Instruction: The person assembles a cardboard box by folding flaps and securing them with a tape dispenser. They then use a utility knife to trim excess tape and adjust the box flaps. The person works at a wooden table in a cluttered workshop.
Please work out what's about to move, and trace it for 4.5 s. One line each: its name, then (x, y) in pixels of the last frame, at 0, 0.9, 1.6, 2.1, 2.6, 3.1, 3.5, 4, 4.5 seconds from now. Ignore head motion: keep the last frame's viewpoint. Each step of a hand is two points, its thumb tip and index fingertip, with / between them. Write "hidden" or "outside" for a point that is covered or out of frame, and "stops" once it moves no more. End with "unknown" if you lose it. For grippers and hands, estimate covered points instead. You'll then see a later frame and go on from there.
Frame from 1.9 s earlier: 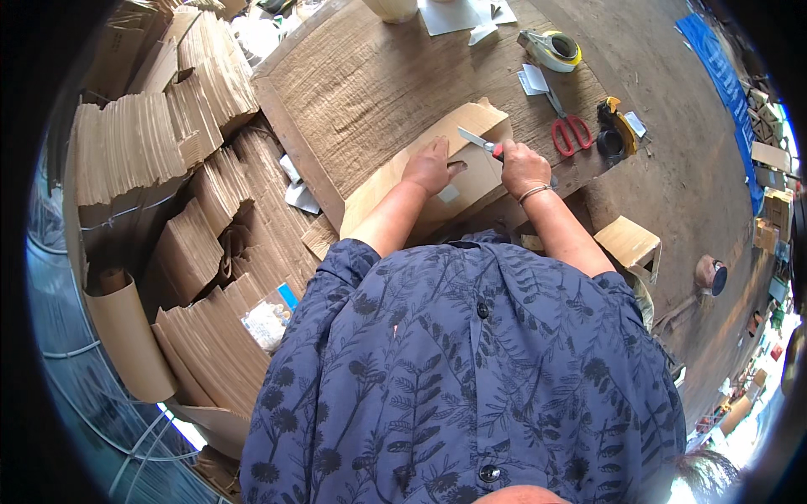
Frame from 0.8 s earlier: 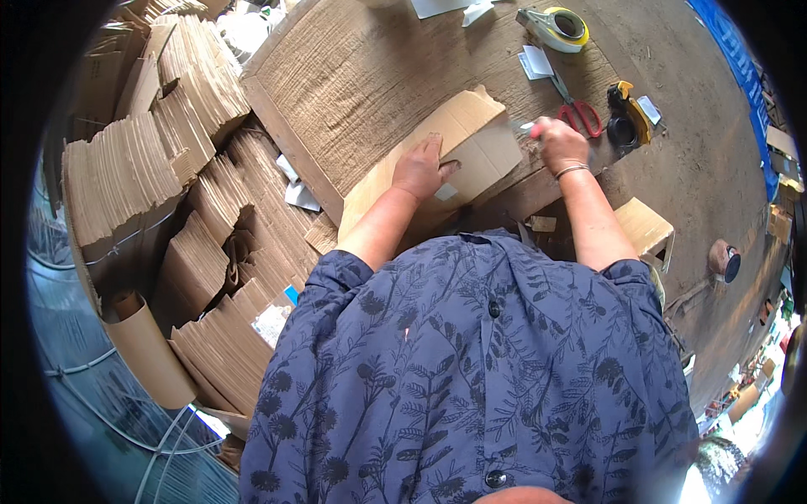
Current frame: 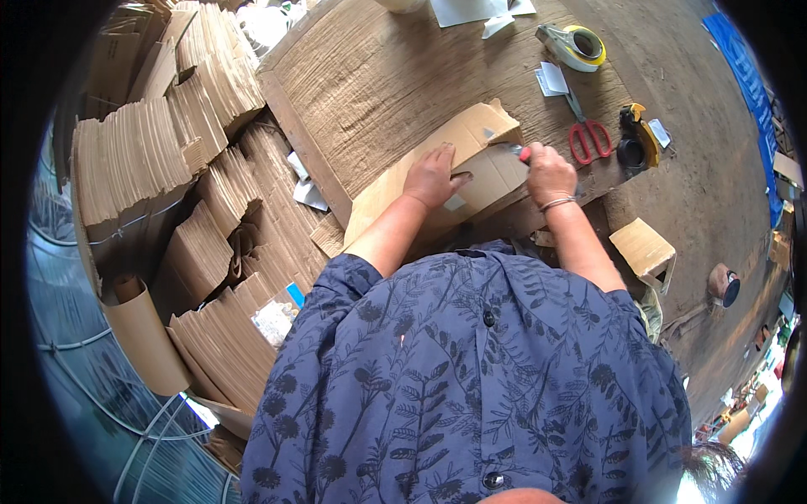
triangular cardboard box: (438, 186) (453, 182) (416, 227) (414, 261) (417, 257) (404, 247) (402, 250) (403, 238) (380, 226)
red-handled utility knife: (522, 152) (611, 106) (592, 117) stops
left hand: (468, 178)/(450, 147) (500, 160)/(498, 144) (388, 300)/(378, 287) (402, 324)/(390, 296) (403, 312)/(386, 292) (429, 319)/(436, 290) (418, 311)/(424, 295) (437, 261)/(409, 262) (393, 212)/(381, 216)
right hand: (534, 157)/(533, 154) (595, 115)/(612, 109) (484, 157)/(448, 141) (441, 206)/(431, 155) (447, 213)/(443, 152) (431, 226)/(429, 159) (434, 215)/(420, 158) (434, 200)/(414, 151) (437, 238)/(413, 164)

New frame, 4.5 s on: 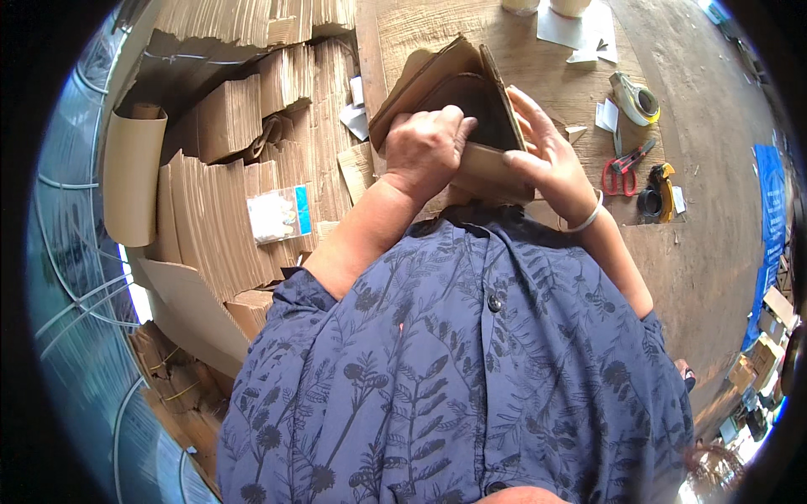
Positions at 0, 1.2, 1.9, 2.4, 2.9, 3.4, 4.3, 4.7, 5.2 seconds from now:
triangular cardboard box: (459, 129) (476, 120) (454, 127) (473, 132) (482, 136) (488, 156) (481, 149) (481, 141) (484, 127)
left hand: (472, 125)/(460, 126) (471, 172)/(471, 143) (390, 93)/(419, 87) (449, 132)/(447, 82) (455, 137)/(446, 89) (455, 143)/(454, 114) (459, 140)/(456, 97) (453, 135)/(454, 99) (468, 136)/(451, 88)
right hand: (511, 151)/(510, 95) (586, 112)/(532, 82) (496, 135)/(506, 84) (496, 122)/(503, 83) (483, 112)/(466, 74) (469, 111)/(468, 101) (472, 104)/(483, 57) (515, 180)/(525, 124) (521, 162)/(509, 108)

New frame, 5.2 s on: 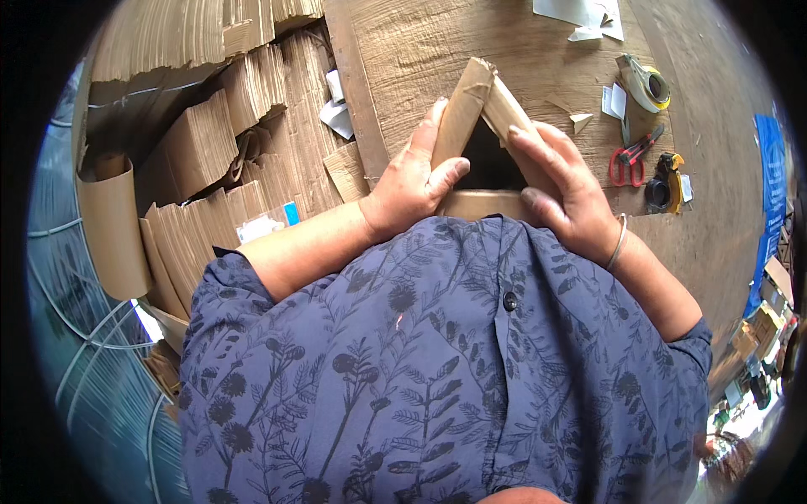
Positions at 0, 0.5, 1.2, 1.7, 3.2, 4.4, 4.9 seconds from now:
triangular cardboard box: (485, 154) (486, 165) (489, 173) (488, 180) (430, 155) (481, 166) (505, 170)
metal tape dispenser with yellow roll: (644, 83) (644, 83) (639, 78) (639, 63) (566, 142) (505, 160) (478, 163)
left hand: (467, 164)/(441, 100) (461, 178)/(430, 116) (456, 200)/(423, 138) (468, 193)/(433, 129) (465, 135)/(479, 192) (465, 162)/(461, 182) (482, 139)/(474, 108)
right hand: (529, 194)/(515, 133) (531, 198)/(515, 130) (636, 96)/(648, 76) (652, 70)/(649, 55) (634, 194)/(600, 74) (619, 212)/(527, 105) (593, 203)/(492, 100)

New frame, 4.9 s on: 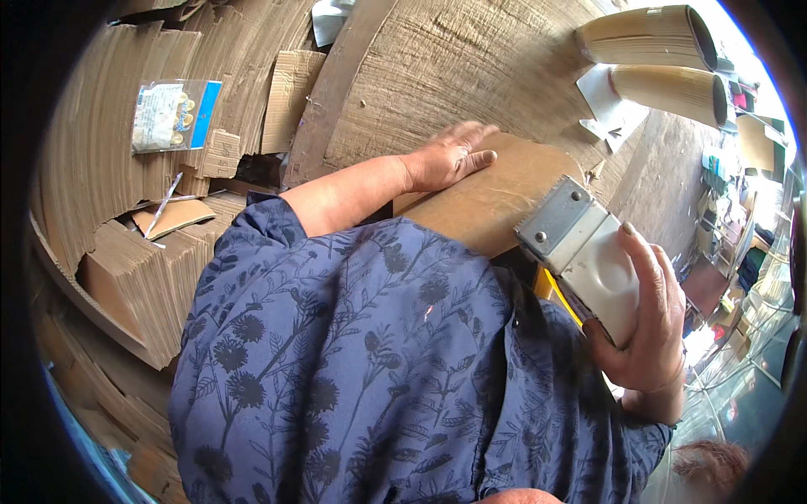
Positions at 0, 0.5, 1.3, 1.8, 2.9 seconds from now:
triangular cardboard box: (489, 199) (510, 226) (534, 241) (535, 239) (522, 254)
metal tape dispenser with yellow roll: (585, 256) (605, 274) (599, 272) (567, 233) (570, 221)
left hand: (497, 165)/(497, 126) (579, 195)/(568, 196) (562, 225)/(557, 206) (548, 227)/(543, 201) (549, 240)/(545, 220)
right hand: (607, 314)/(627, 226) (611, 312)/(619, 255) (602, 299)/(615, 262) (568, 254)/(579, 212) (572, 226)/(540, 190)

